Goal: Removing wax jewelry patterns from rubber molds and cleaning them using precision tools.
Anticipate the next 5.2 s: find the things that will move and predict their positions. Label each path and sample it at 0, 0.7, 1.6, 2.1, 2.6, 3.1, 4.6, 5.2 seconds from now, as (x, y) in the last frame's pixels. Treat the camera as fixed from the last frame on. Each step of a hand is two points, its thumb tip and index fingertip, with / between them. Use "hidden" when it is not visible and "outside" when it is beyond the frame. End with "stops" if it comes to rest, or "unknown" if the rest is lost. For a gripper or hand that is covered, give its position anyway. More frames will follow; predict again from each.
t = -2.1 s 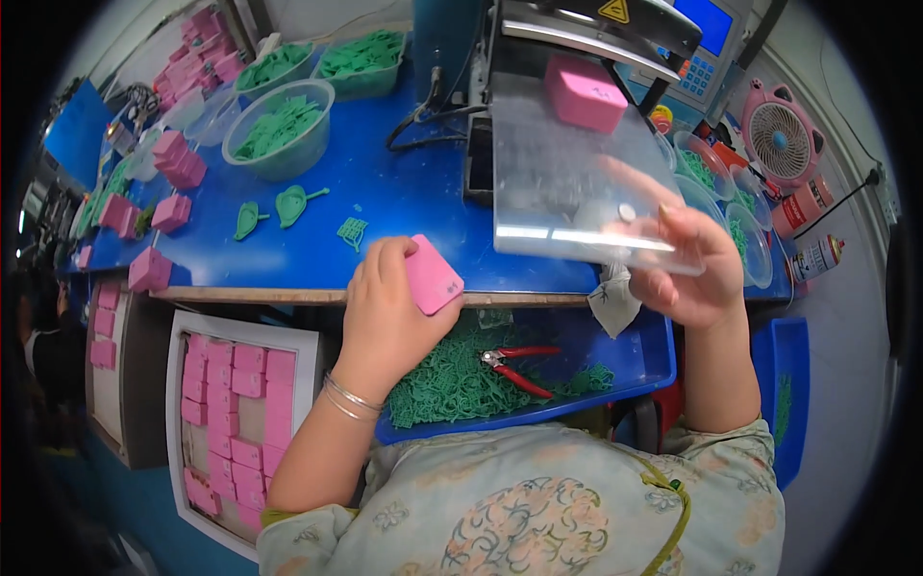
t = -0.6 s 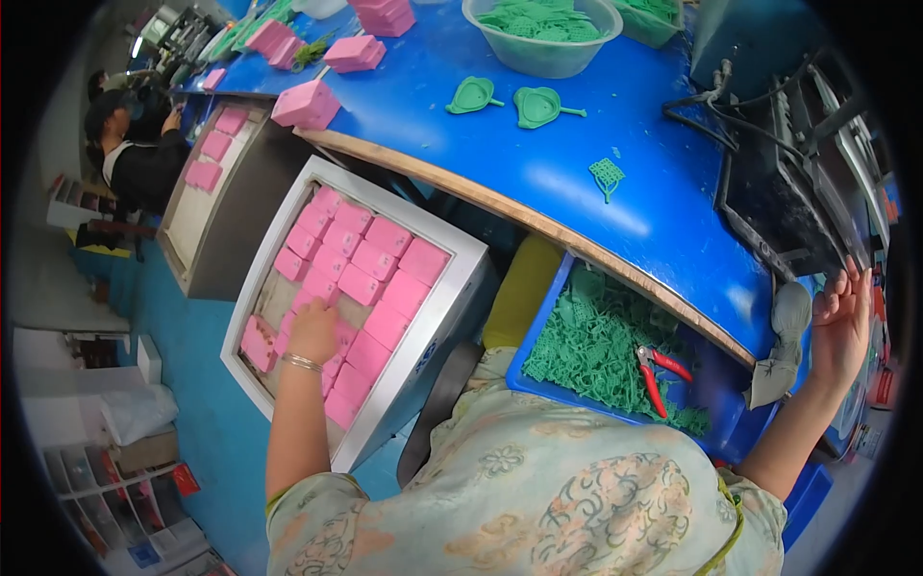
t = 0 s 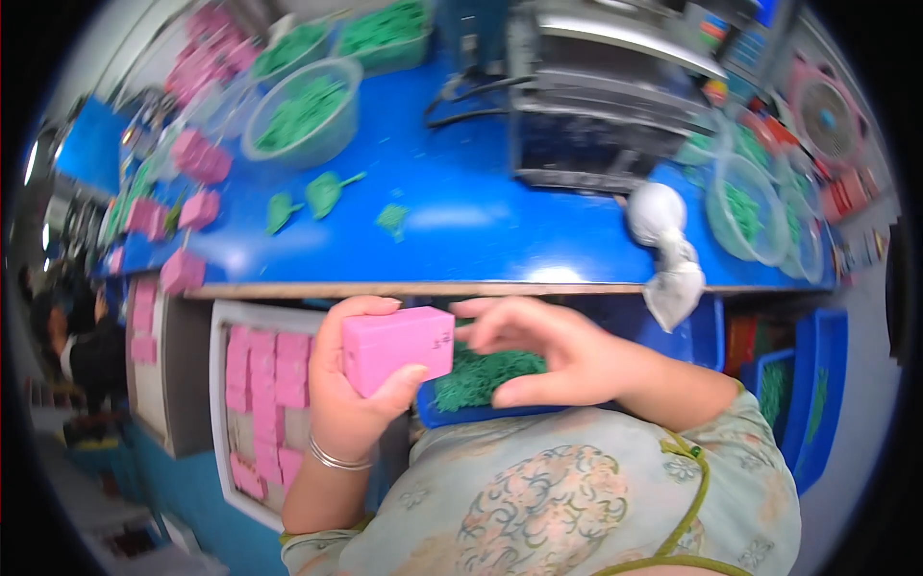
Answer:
pink rubber mold with round hole: (398, 347) (529, 312) (547, 250) (517, 278) (461, 298) (476, 316) (493, 289) (500, 305)
green wax ring pattern: hidden hidden (524, 250) (476, 291) (448, 273) (483, 318) (502, 304) (496, 307)
left hand: (423, 371)/(383, 309) (530, 321)/(513, 285) (530, 318)/(494, 240) (522, 350)/(489, 238) (382, 226)/(458, 238) (422, 244)/(487, 253) (489, 277)/(484, 223) (432, 264)/(473, 219)
right hand: (499, 389)/(499, 337) (540, 311)/(536, 328) (543, 289)/(536, 264) (555, 285)/(521, 287) (512, 393)/(531, 333) (495, 360)/(487, 302) (509, 331)/(512, 284) (521, 328)/(520, 306)

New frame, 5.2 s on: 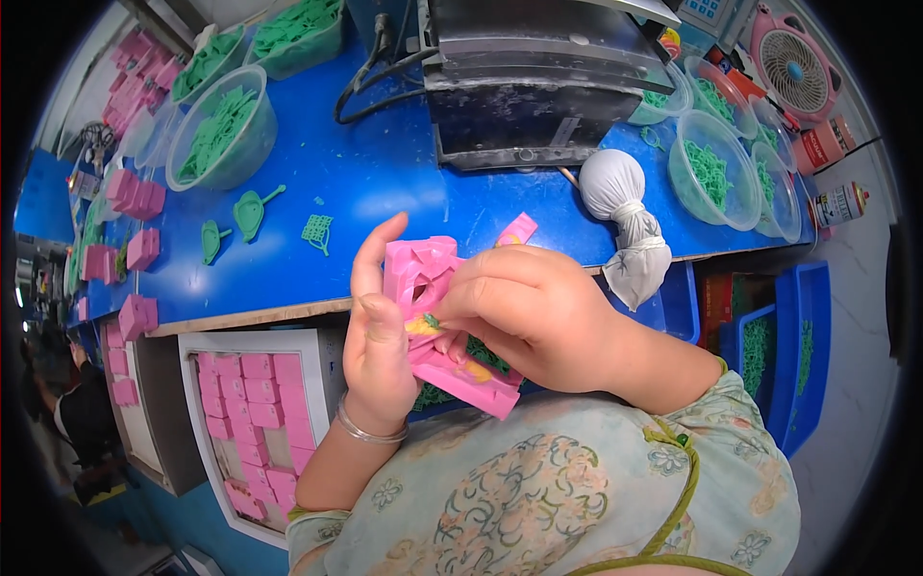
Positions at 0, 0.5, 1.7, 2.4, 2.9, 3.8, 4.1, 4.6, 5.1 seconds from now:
pink rubber mold with round hole: (433, 320) (435, 316) (443, 243) stops
green wax ring pattern: (431, 321) (442, 313) (439, 286) (444, 312) (467, 317) (470, 319) (473, 320) (470, 321) (463, 308)
left hand: (345, 289)/(398, 219) (356, 303)/(394, 217) (466, 305)/(474, 281) (468, 332)/(479, 311) (485, 344)/(485, 311) (485, 341)/(486, 311) (486, 340)/(488, 310) (486, 338)/(489, 311) (479, 339)/(483, 309)
right hand: (464, 339)/(457, 317) (477, 316)/(473, 284) (482, 314)/(499, 326) (503, 322)/(496, 305) (505, 332)/(491, 318) (502, 326)/(501, 318) (505, 333)/(502, 322) (500, 326)/(498, 318) (503, 321)/(483, 314)

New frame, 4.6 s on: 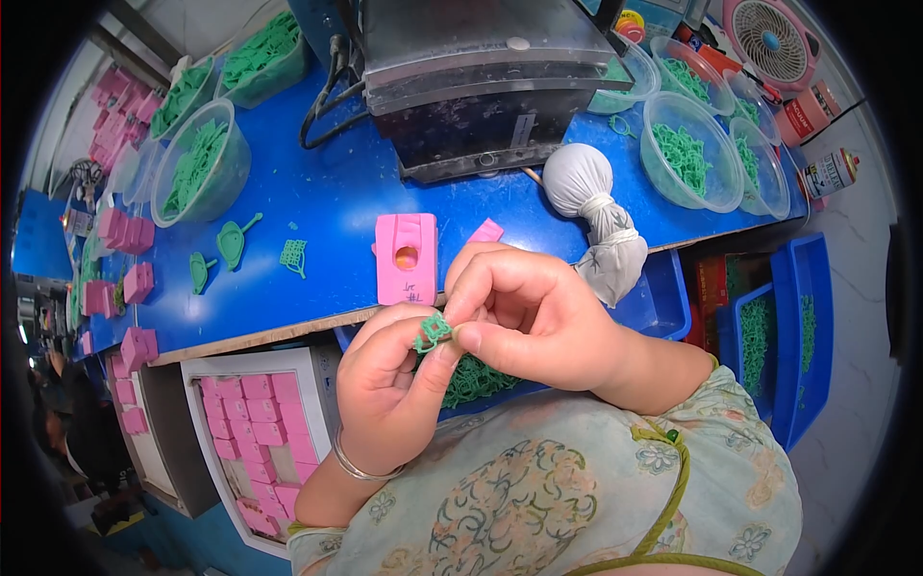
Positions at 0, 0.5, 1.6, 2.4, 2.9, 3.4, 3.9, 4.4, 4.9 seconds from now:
green wax ring pattern: (433, 334) (426, 321) (434, 340) (405, 338) (421, 340) (426, 340) (427, 348) (427, 358) (427, 356)
wooden-handled scalpel: (534, 177) (534, 177) (534, 177) (528, 179) (527, 187) (524, 258) (596, 312) (565, 393) (540, 384)
left hand: (452, 348)/(453, 322) (447, 350)/(449, 320) (453, 350)/(439, 305) (419, 349)/(409, 311) (433, 352)/(425, 317) (440, 354)/(435, 319) (445, 360)/(434, 322) stops
right hand: (460, 337)/(456, 330) (462, 332)/(443, 326) (458, 351)/(451, 334) (558, 215)/(553, 186) (555, 217)/(556, 195) (554, 274)/(524, 242) (567, 301)/(560, 276) (496, 379)/(484, 365) (505, 385)/(473, 383)

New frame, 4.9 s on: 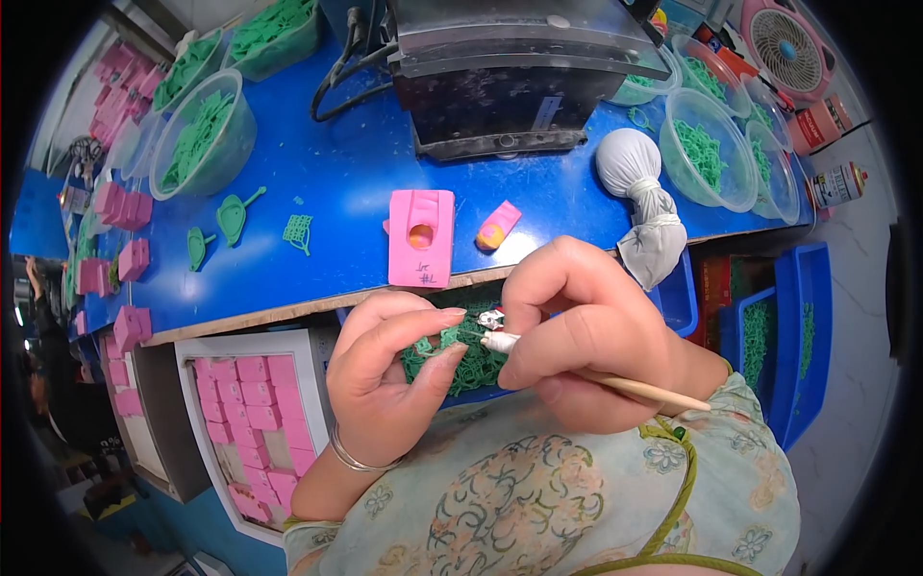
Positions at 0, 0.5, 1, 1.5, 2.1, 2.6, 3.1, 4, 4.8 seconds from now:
wooden-handled scalpel: (594, 373) (626, 358) (618, 373) (617, 343) (616, 382) (583, 418) (596, 402) (609, 402) (606, 272)
right hand: (529, 374)/(499, 371) (530, 352)/(499, 341) (514, 352)/(499, 340) (510, 357)/(503, 344) (511, 357)/(504, 357) (508, 394)/(490, 367) (519, 401)/(498, 361) (511, 407)/(497, 366) (504, 348)/(502, 330)

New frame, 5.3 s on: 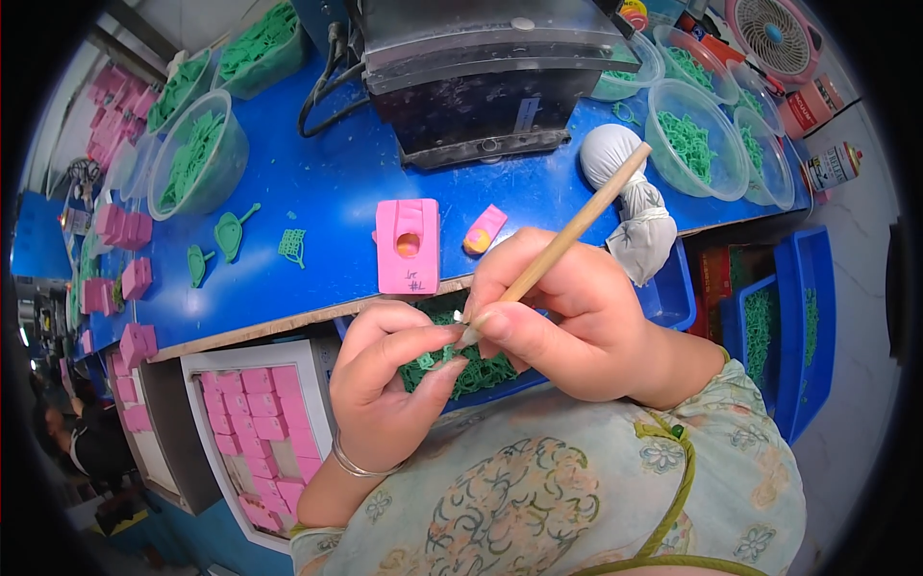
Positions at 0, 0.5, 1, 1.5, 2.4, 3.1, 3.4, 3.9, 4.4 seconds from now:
wooden-handled scalpel: (554, 249) (529, 234) (537, 237) (533, 242) (590, 367) (594, 321) (604, 342) stops
right hand: (483, 326)/(473, 314) (478, 321)/(476, 316) (474, 323)/(472, 318) (478, 326)/(472, 322) (499, 354)/(487, 336) (486, 367)/(486, 340) (488, 378)/(497, 348) (491, 376)/(491, 339) (485, 378)/(497, 353)

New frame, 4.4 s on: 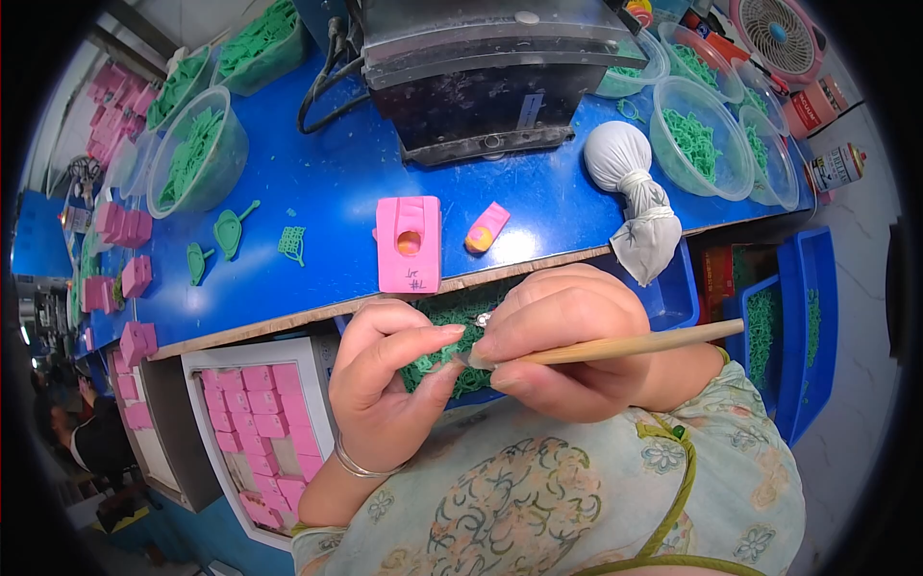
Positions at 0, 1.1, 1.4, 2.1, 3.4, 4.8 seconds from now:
pink rubber mold with round hole: (408, 243) (408, 243) (408, 243) (408, 243) (469, 364) (484, 419)
green wax ring pattern: (441, 356) (421, 341) (418, 316) (499, 247) hidden hidden
wooden-handled scalpel: (606, 347) (679, 336) (546, 216) (529, 203) stops
left hand: (461, 363)/(454, 329) (445, 356)/(431, 318) (416, 326)/(418, 278) (452, 345)/(390, 245) (466, 424)/(470, 290) (414, 362)/(494, 348)
right hand: (487, 381)/(499, 356) (648, 420)/(624, 432) (537, 241)/(533, 200) (511, 291)/(506, 293) (485, 413)/(466, 368) (554, 342)/(570, 290)

